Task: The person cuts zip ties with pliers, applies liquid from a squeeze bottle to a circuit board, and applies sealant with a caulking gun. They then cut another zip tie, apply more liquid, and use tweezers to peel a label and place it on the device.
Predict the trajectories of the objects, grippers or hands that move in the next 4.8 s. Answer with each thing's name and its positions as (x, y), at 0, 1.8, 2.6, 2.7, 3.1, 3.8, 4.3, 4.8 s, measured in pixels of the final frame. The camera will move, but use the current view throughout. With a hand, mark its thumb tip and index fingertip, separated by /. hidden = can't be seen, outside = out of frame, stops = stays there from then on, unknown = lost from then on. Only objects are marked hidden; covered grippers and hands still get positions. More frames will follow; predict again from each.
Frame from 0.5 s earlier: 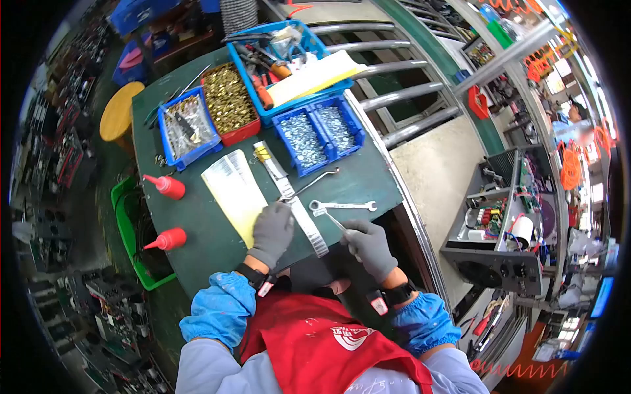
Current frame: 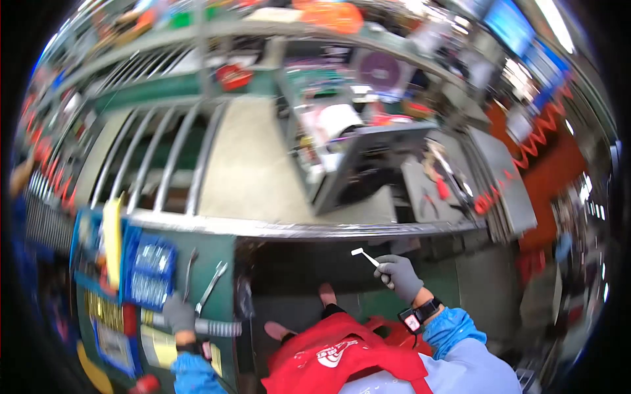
metal tweezers: (372, 260) (435, 128) (442, 111) (439, 117) (434, 112) (444, 165) (415, 153) (412, 153)
small white barcode label: (357, 251) (430, 119) (436, 96) (436, 102) (433, 97) (439, 149) (408, 140) (404, 140)
open dark grey electronic device: (345, 140) (345, 140) (362, 124) (364, 125) (360, 120) (365, 126) (363, 135) (359, 133)
left hand: (184, 302)/(181, 301) (353, 132)/(349, 125) (376, 126)/(375, 133) (369, 126)/(369, 129) (351, 109)/(349, 114) (404, 131)/(409, 117) (403, 131)/(405, 116) (412, 135)/(404, 116)
right hand: (382, 267)/(375, 263) (439, 134)/(433, 131) (447, 124)/(440, 117) (445, 131)/(438, 124) (437, 127)/(434, 117) (445, 176)/(441, 166) (418, 166)/(416, 152) (414, 166)/(415, 152)

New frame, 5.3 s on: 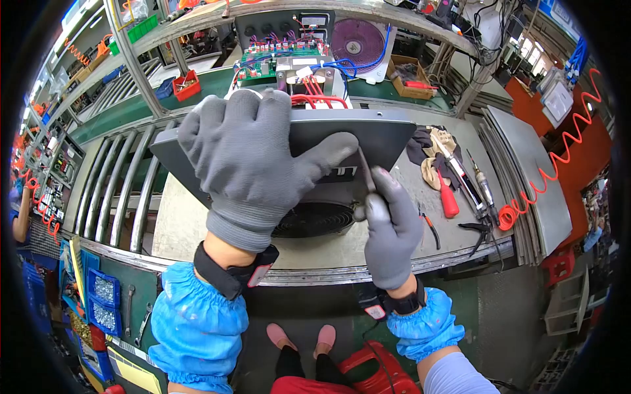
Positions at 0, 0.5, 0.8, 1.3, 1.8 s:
metal tweezers: (366, 170) (287, 358) (244, 371) (134, 377) (119, 370)
left hand: (339, 141)/(283, 100) (236, 304)/(225, 289) (171, 384)/(164, 380) (143, 384)/(133, 379) (143, 385)/(132, 378)
right hand: (372, 201)/(371, 172) (301, 362)/(291, 353) (256, 374)/(248, 368) (135, 377)/(137, 374) (118, 369)/(124, 368)

